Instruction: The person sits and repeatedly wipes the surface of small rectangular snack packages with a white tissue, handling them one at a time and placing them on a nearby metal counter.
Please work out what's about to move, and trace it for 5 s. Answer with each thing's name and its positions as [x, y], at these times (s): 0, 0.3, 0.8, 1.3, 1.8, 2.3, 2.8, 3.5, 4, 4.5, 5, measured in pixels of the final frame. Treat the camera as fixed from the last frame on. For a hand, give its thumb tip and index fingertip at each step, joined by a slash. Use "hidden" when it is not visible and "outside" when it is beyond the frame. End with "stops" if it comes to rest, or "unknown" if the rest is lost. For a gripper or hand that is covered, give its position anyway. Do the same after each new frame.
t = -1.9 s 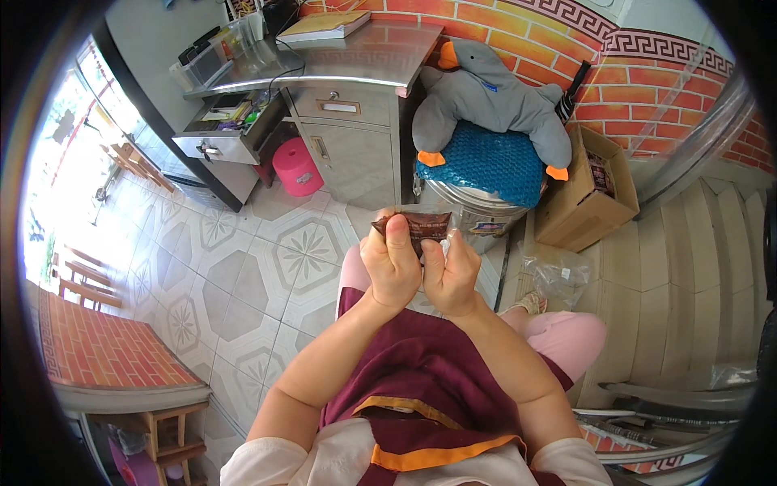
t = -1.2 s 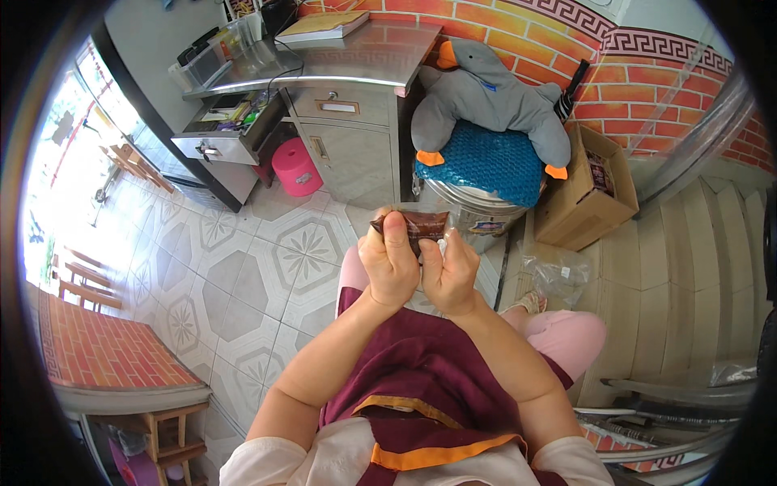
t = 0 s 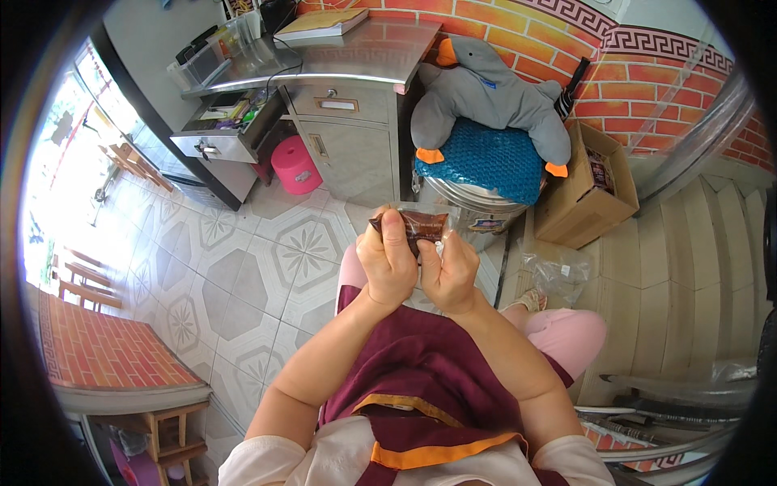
small brown snack packet: [414, 227] [414, 228] [413, 232] [414, 235] [416, 250] [422, 257] [426, 263] [421, 260] stops
crumpled white tissue: [439, 245] [438, 248] [435, 252] [434, 257] [478, 202] [428, 219] stops
left hand: [391, 213]/[407, 224] [390, 214]/[407, 233] [387, 216]/[402, 232] [387, 218]/[403, 238] [391, 226]/[406, 237] [401, 232]/[408, 248] [415, 236]/[419, 249] [403, 236]/[407, 252] [408, 241]/[417, 251] stops
right hand: [418, 238]/[426, 226] [414, 242]/[425, 230] [414, 245]/[425, 235] [414, 248]/[423, 239] [487, 198]/[465, 201] [432, 200]/[405, 203] [424, 211]/[414, 220] [445, 192]/[414, 211] [445, 198]/[422, 211] [448, 193]/[414, 205] [418, 223]/[412, 217]

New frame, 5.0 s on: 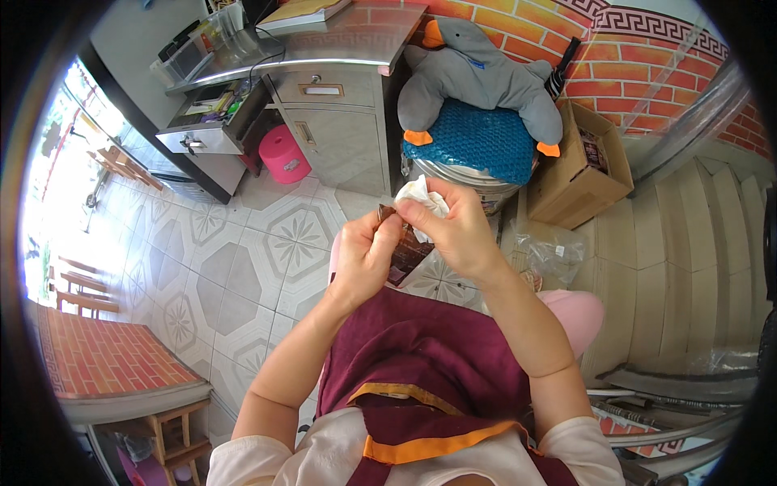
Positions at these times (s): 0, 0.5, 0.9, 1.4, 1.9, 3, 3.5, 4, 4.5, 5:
small brown snack packet: [407, 248] [400, 231] [406, 225] [409, 224] [411, 223] [413, 221] [415, 222] [419, 224] stops
crumpled white tissue: [420, 202] [429, 205] [434, 208] [442, 212] [443, 212] hidden hidden hidden hidden hidden
left hand: [394, 218]/[402, 231] [364, 200]/[389, 213] [379, 206]/[402, 220] [388, 209]/[402, 218] [388, 207]/[404, 220] [391, 203]/[405, 223] [392, 204]/[406, 223] [401, 209]/[410, 224] stops
right hand: [404, 205]/[398, 199] [432, 214]/[424, 186] [421, 213]/[421, 199] [425, 213]/[424, 203] [427, 212]/[425, 204] [429, 211]/[425, 204] [432, 211]/[428, 205] [437, 213]/[430, 208] unknown

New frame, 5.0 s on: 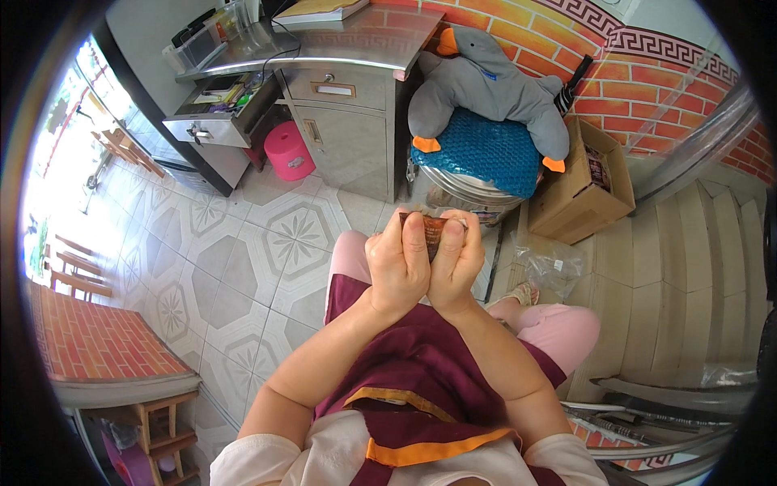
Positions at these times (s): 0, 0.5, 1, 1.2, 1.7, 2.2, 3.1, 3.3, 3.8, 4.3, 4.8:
small brown snack packet: [432, 232] [417, 230] [363, 225] [370, 230] [413, 249] [419, 249] [417, 254] [417, 255] [424, 256] [422, 239] [412, 240]
crumpled white tissue: hidden [457, 217] [447, 204] [439, 203] [433, 212] [435, 211] [435, 212] [436, 214] [433, 213] [441, 212] [455, 218]
left hand: [417, 216]/[418, 231] [373, 199]/[398, 214] [323, 182]/[350, 215] [332, 187]/[360, 211] [392, 213]/[405, 229] [407, 216]/[403, 227] [406, 212]/[409, 230] [405, 212]/[407, 230] [409, 215]/[416, 225] [422, 252]/[419, 221] [420, 243]/[409, 217]
right hand: [450, 223]/[442, 216] [482, 214]/[448, 197] [457, 208]/[449, 171] [430, 219]/[444, 185] [433, 223]/[429, 199] [434, 223]/[422, 195] [445, 201]/[439, 192] [448, 200]/[438, 192] [434, 211]/[438, 200] [448, 200]/[447, 191] [434, 207]/[433, 206]

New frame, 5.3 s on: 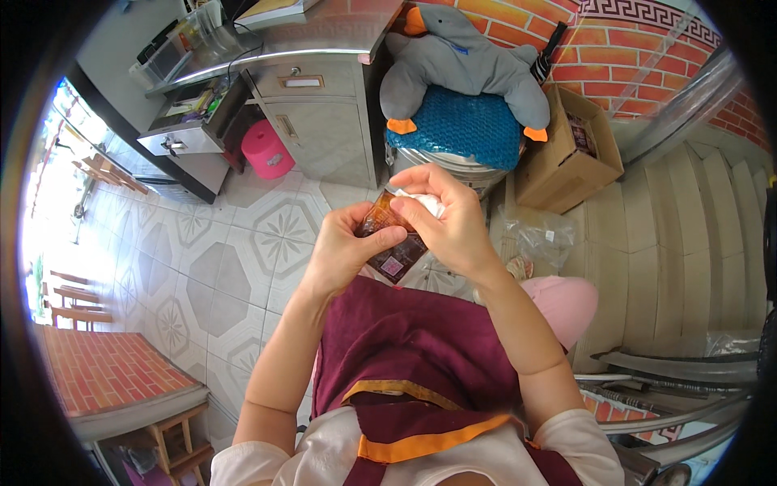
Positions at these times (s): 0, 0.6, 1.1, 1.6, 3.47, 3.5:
small brown snack packet: [392, 238] [388, 227] [402, 227] [366, 200] [320, 253] [319, 256]
crumpled white tissue: [422, 204] [424, 201] [446, 188] [411, 186] [441, 243] [448, 237]
left hand: [403, 229]/[400, 220] [394, 226]/[391, 212] [402, 219]/[402, 205] [357, 190]/[365, 182] [319, 242]/[309, 245] [317, 244]/[307, 246]
right hand: [397, 197]/[403, 189] [439, 170]/[410, 192] [461, 154]/[451, 183] [432, 175]/[409, 179] [443, 238]/[446, 241] [452, 232]/[456, 237]

